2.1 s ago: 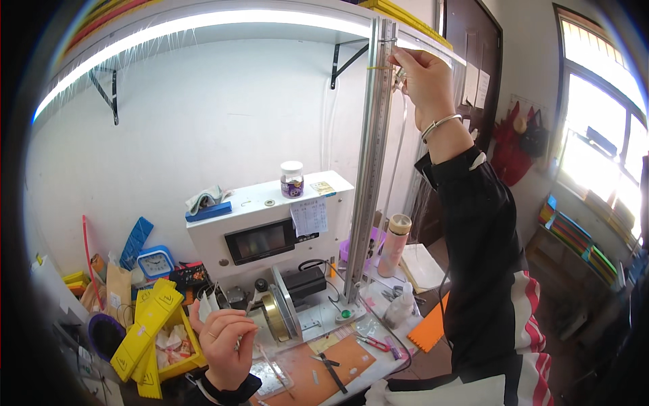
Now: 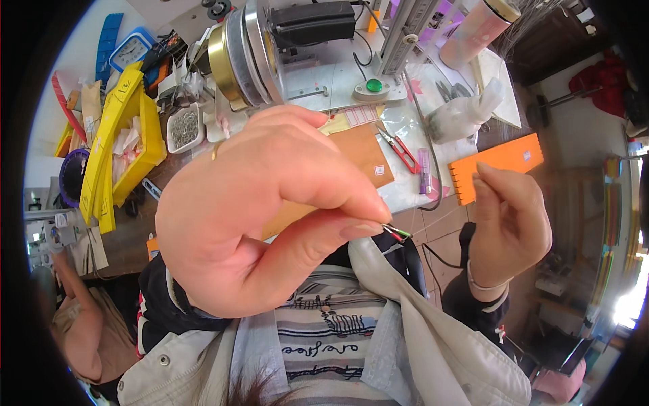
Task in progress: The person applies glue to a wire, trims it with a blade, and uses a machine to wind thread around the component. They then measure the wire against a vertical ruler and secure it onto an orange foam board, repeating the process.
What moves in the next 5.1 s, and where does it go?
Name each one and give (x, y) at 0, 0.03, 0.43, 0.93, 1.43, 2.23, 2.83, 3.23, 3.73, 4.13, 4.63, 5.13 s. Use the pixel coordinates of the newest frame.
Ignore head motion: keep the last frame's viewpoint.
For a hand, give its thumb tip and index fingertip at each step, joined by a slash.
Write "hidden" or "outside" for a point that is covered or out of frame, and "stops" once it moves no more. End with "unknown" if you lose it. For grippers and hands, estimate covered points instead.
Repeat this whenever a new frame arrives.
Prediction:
thin clear line with red-green wrapped hook end: (411, 234) (410, 236) (436, 232) (450, 271) (482, 251) (480, 187) (473, 187) hidden hidden hidden hidden hidden
left hand: (358, 224)/(348, 214) (356, 226)/(344, 215) (354, 208)/(357, 205) (434, 265)/(446, 268) (458, 252)/(481, 238) (443, 194)/(467, 183) (444, 196)/(467, 184) (443, 195)/(466, 184) (439, 191)/(462, 181) (444, 192)/(461, 182) (447, 198)/(458, 163) (419, 223)/(476, 205)
right hand: (482, 180)/(484, 165) (485, 181)/(486, 169) (515, 250)/(509, 252) (448, 276)/(462, 259) (486, 259)/(486, 256) (513, 189)/(508, 188) (497, 182)/(495, 183) (529, 189)/(528, 188) (523, 171)/(525, 175) (521, 165)/(520, 166) (634, 278)/(632, 282) unknown

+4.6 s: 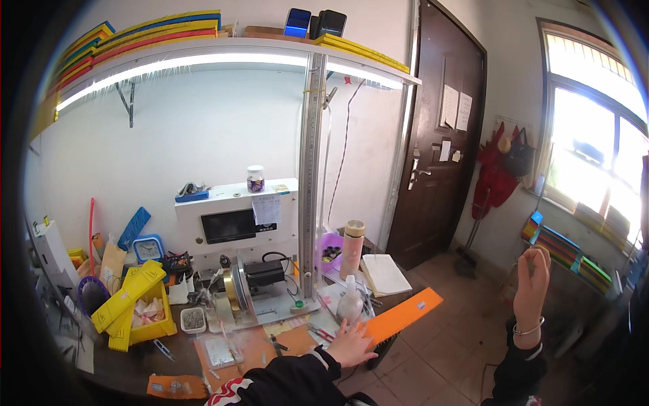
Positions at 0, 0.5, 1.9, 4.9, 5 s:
left hand: (374, 355)/(372, 332) (298, 321)/(315, 312) (257, 367)/(265, 368) (151, 305)/(153, 299) (149, 304)/(151, 297)
right hand: (522, 260)/(525, 262) (318, 261)/(324, 254) (310, 161)/(310, 152) (292, 323)/(289, 320) (292, 327)/(289, 324)

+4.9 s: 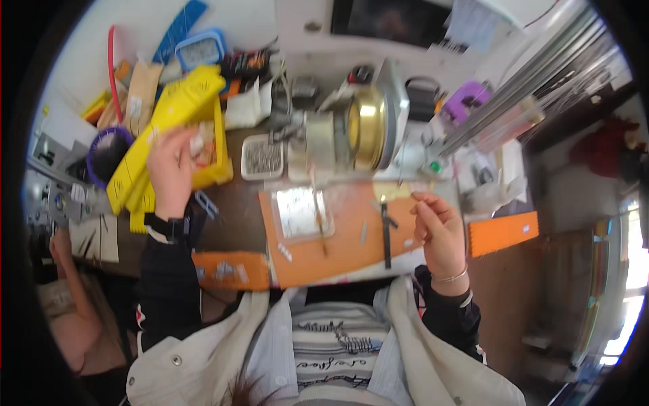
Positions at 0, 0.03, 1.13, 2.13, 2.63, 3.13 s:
thin clear line: hidden hidden (384, 237) (300, 228) (298, 222) (297, 212)
left hand: (192, 146)/(196, 135) (188, 147)/(191, 135) (290, 230)/(289, 225) (292, 230)/(294, 221) (288, 227)/(295, 210) (281, 221)/(286, 209)
right hand: (418, 198)/(411, 190) (415, 204)/(410, 196) (393, 242)/(386, 235) (308, 230)/(310, 224) (304, 226)/(310, 222) (308, 226)/(309, 217)

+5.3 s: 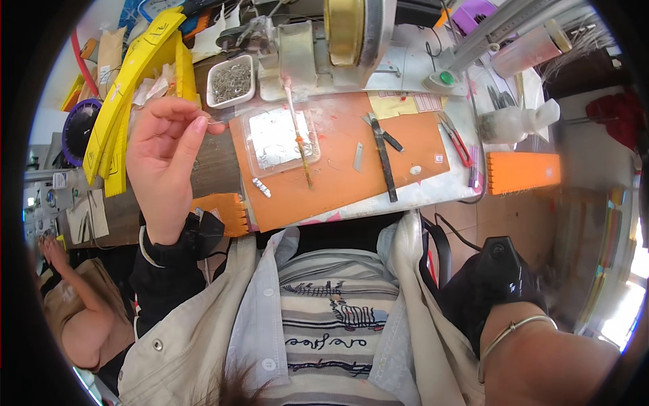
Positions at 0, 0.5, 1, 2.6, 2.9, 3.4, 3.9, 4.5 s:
thin clear line: (216, 123) (213, 125) (138, 79) hidden (220, 19) (247, 17) (261, 16) (276, 53)
small metal fishing hook: (210, 122) (207, 124) (173, 70) hidden (216, 19) (214, 17) (237, 13) (269, 25)
left hand: (199, 123)/(194, 106) (195, 127)/(191, 111) (162, 76)/(161, 54) (189, 16)/outside (207, 23)/(202, 12) (207, 19)/(202, 10) (232, 16)/(225, 7) (262, 31)/(255, 23)

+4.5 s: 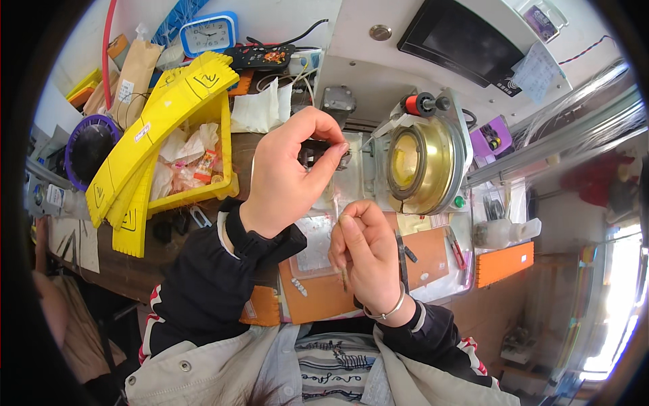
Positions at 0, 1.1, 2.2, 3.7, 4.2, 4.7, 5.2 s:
thin clear line: (348, 178) (352, 151) (351, 156) (344, 180) (353, 145) (348, 190) (350, 150)
left hand: (338, 149)/(335, 140) (306, 163)/(306, 124) (296, 202)/(301, 168) (286, 162)/(275, 170) (342, 134)/(356, 118) (327, 229)/(361, 216) (334, 150)/(346, 141)
right hand: (346, 218)/(342, 217) (351, 154)/(352, 157) (353, 163)/(348, 162) (345, 196)/(343, 199) (350, 147)/(343, 148) (354, 177)/(340, 177) (349, 147)/(341, 150)

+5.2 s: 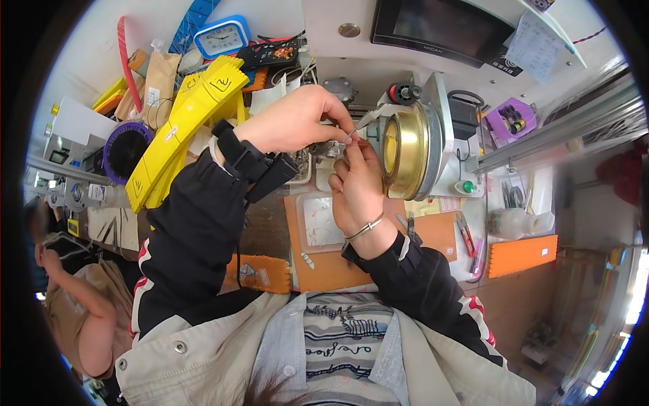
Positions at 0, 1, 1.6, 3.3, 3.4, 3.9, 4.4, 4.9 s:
thin clear line: (353, 138) hidden (345, 177) (349, 174) stops
left hand: (335, 139)/(347, 130) (352, 195)/(354, 195) (327, 174)/(336, 176) (333, 179)/(341, 184) (337, 178)/(338, 182) (332, 182)/(339, 186) (329, 181)/(335, 181) (327, 189)/(334, 189)
right hand: (352, 135)/(346, 138) (377, 247)/(376, 226) (367, 239)/(361, 223) (394, 257)/(399, 219) (402, 260)/(422, 220) (395, 268)/(419, 223) (401, 265)/(426, 227) (409, 263)/(432, 229)

